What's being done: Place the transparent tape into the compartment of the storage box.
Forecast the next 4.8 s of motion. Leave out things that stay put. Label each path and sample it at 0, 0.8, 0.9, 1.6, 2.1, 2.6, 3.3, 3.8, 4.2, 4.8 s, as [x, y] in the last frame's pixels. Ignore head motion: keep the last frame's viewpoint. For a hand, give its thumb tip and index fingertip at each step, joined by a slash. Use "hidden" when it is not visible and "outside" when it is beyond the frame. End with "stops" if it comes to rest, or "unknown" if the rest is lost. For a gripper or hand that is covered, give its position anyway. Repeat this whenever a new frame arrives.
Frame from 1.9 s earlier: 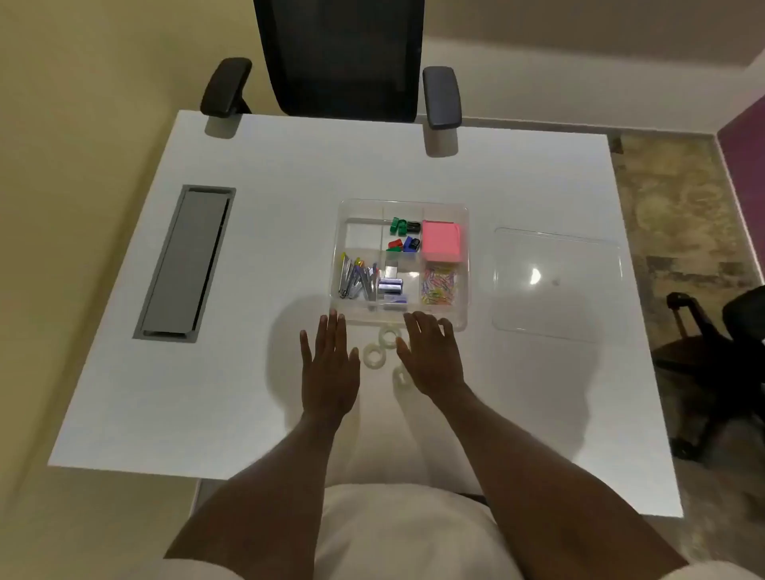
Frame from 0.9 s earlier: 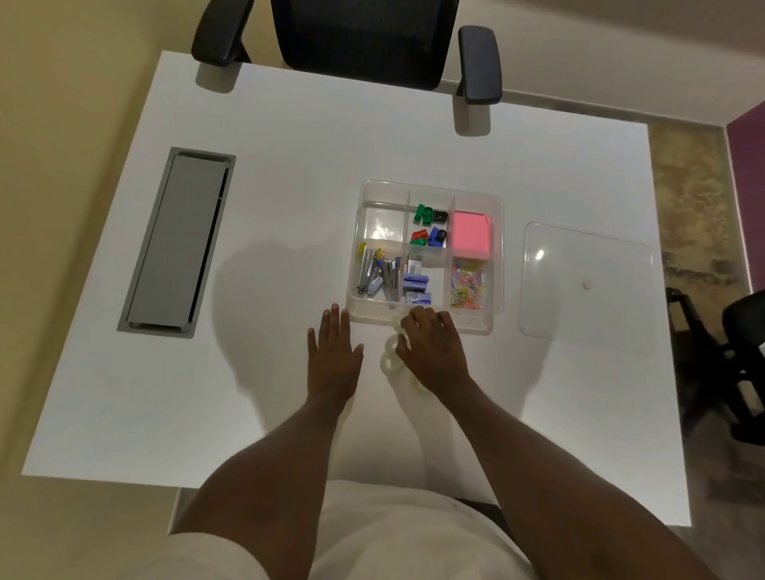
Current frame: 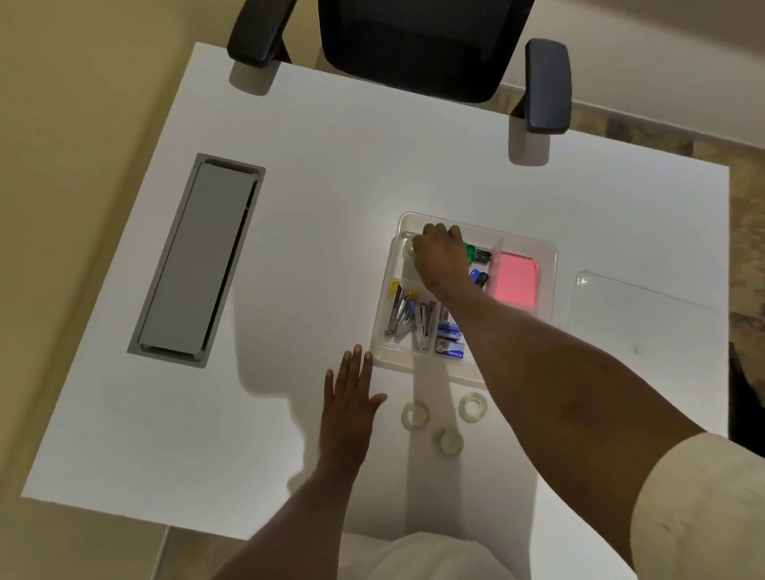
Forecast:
transparent tape roll: [415, 416] [415, 416] [415, 416] [413, 414] [427, 329] [425, 256] [431, 256] stops
right hand: [435, 253]/[426, 254] [420, 337]/[424, 327] [420, 363]/[426, 352] [411, 433]/[414, 401] [424, 350]/[430, 316] [436, 268]/[431, 244] [449, 277]/[441, 259] [445, 345]/[447, 325] [466, 419]/[478, 402] [468, 421]/[482, 396]

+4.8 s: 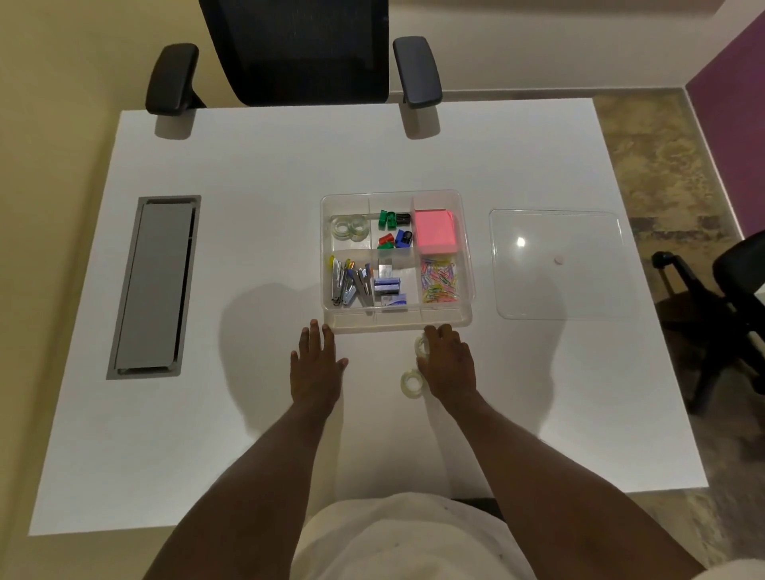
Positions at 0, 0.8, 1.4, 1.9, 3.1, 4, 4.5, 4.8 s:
transparent tape roll: [424, 348] [360, 259] [338, 249] [339, 247] stops
transparent tape roll: [412, 384] [412, 384] [412, 384] [412, 384] [413, 385] [384, 284] [356, 238] [352, 242]
right hand: [422, 357]/[429, 333] [354, 267]/[365, 241] [329, 243]/[352, 226] [335, 241]/[351, 226] [408, 398]/[413, 364] [375, 293]/[379, 266] [350, 237]/[362, 216] [347, 241]/[365, 225]

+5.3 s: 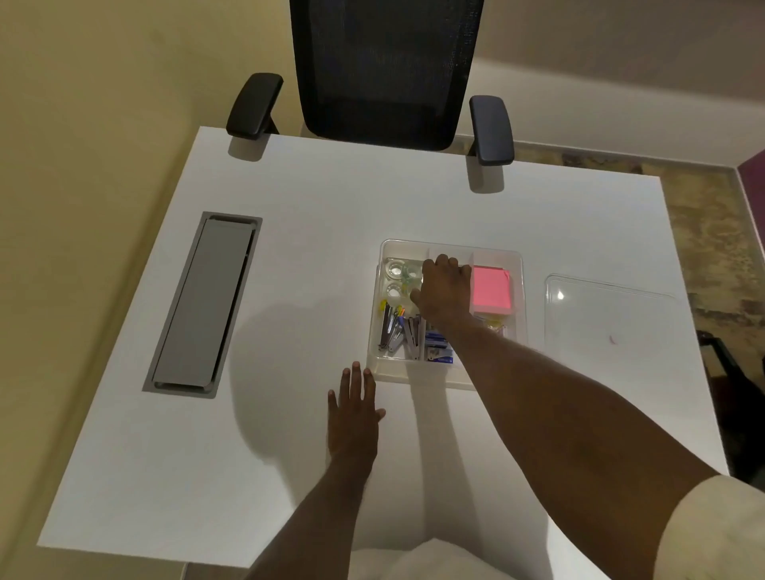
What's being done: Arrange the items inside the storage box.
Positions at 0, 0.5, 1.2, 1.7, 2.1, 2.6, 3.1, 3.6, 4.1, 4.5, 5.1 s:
transparent tape roll: [396, 269] [396, 269] [396, 269] [396, 269] [402, 268] [412, 269] stops
transparent tape roll: [394, 291] [394, 291] hidden hidden hidden hidden hidden [400, 289] [401, 286] [405, 285] [413, 288]
left hand: [382, 405]/[364, 367] [372, 338]/[364, 309] [396, 278]/[389, 259] [402, 279]/[393, 266] [398, 276]/[394, 269] [403, 274]/[402, 269] [399, 279]/[397, 269] [393, 290]/[390, 293] [398, 286]/[393, 292] [397, 288]/[393, 290] [402, 291]/[398, 292]
right hand: [418, 290]/[431, 276] [438, 289]/[442, 274] [413, 285]/[416, 272] [410, 286]/[416, 279] [409, 283]/[414, 271] [410, 285]/[416, 269] [420, 287]/[422, 275] [409, 298]/[414, 300] [409, 298]/[413, 298] [405, 302]/[409, 298] [415, 307]/[413, 287]

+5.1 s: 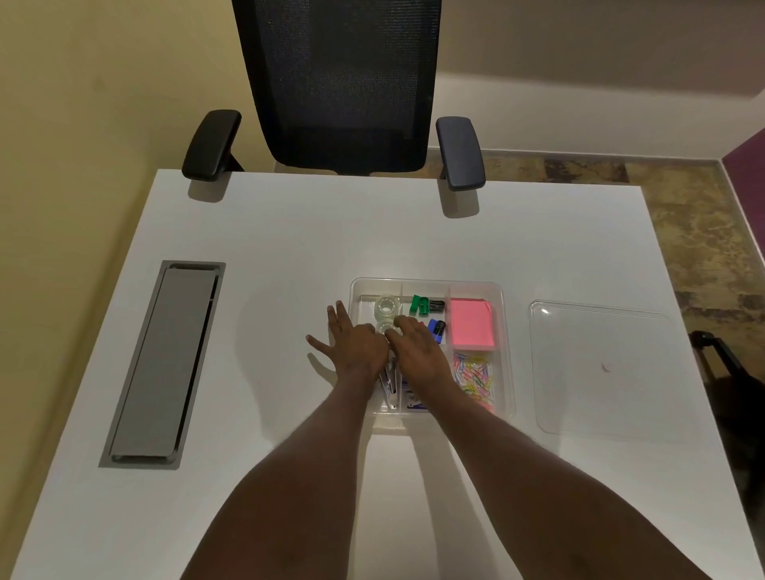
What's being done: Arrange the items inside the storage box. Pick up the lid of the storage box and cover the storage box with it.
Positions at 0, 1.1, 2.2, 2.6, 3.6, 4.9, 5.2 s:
clear plastic lid: [606, 367] [606, 367] [606, 367] [606, 367] [626, 362] [485, 310] [461, 351]
left hand: [376, 334]/[373, 333] [393, 367]/[381, 337] [584, 396]/[570, 371] [561, 376]/[542, 357] [558, 353]/[543, 332] [362, 335]/[362, 323] [345, 350]/[339, 338]
right hand: [390, 352]/[387, 329] [427, 374]/[434, 355] [684, 390]/[687, 367] [687, 368]/[695, 357] [729, 367]/[722, 361] [643, 327]/[636, 305] [598, 339]/[608, 326]

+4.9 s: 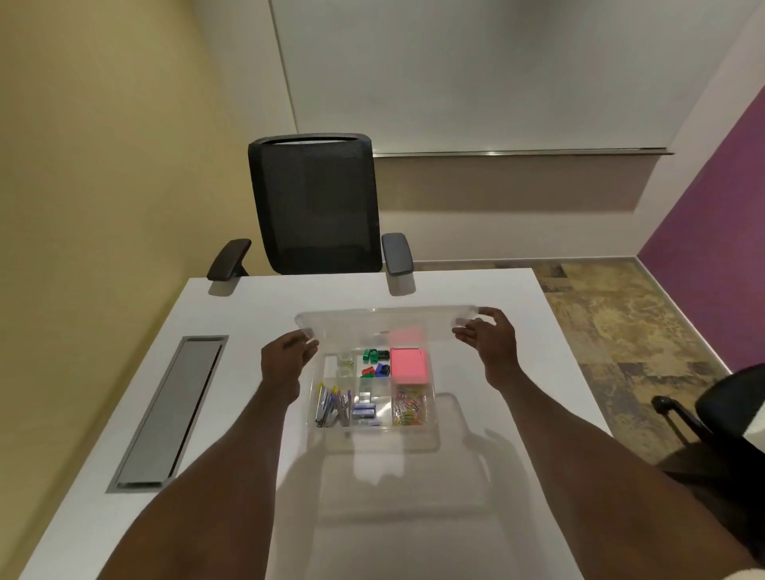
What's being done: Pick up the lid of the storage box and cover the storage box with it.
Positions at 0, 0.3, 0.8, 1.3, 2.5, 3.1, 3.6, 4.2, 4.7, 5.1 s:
clear plastic lid: [388, 328] [376, 357] [371, 373] [369, 387] [371, 375] stops
left hand: [309, 344]/[310, 339] [298, 355]/[296, 350] [307, 369]/[303, 368] [311, 383]/[309, 383] [356, 350]/[351, 334] [405, 347]/[403, 325] [379, 346]/[371, 325] [337, 341]/[327, 328] [339, 385]/[326, 366] [341, 389]/[325, 368]
right hand: [478, 326]/[475, 315] [451, 334]/[463, 331] [437, 366]/[441, 363] [430, 378]/[431, 375] [416, 357]/[430, 343] [406, 350]/[413, 325] [398, 358]/[411, 330] [398, 360]/[411, 332] [399, 362]/[410, 333] [401, 374]/[414, 361]

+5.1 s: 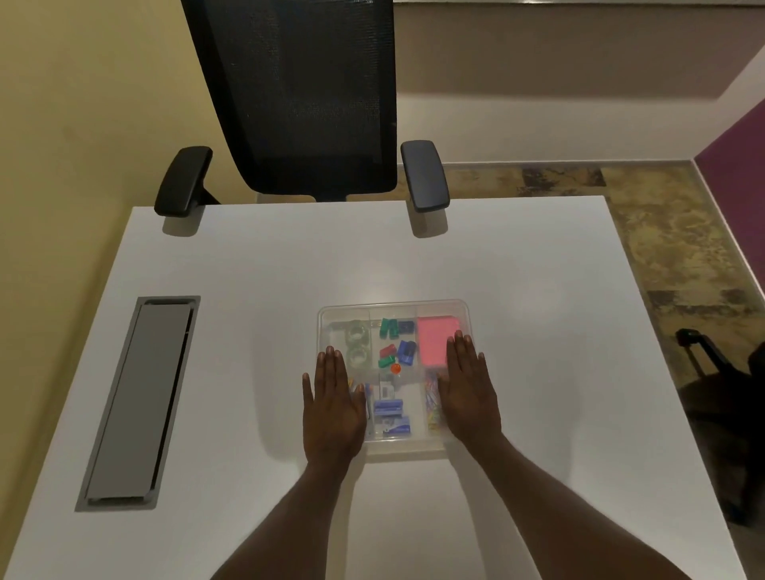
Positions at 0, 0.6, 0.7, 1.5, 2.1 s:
clear plastic lid: [396, 370] [398, 371] [398, 371] [400, 375] [403, 338]
clear compartment storage box: [396, 375] [396, 375] [396, 375] [400, 380] [403, 344]
left hand: [360, 386]/[335, 355] [363, 387]/[338, 355] [362, 387]/[338, 355] [391, 444]/[389, 401] [394, 397]/[394, 361]
right hand: [442, 371]/[455, 344] [442, 389]/[456, 356] [445, 386]/[456, 356] [402, 446]/[403, 402] [404, 401]/[404, 362]

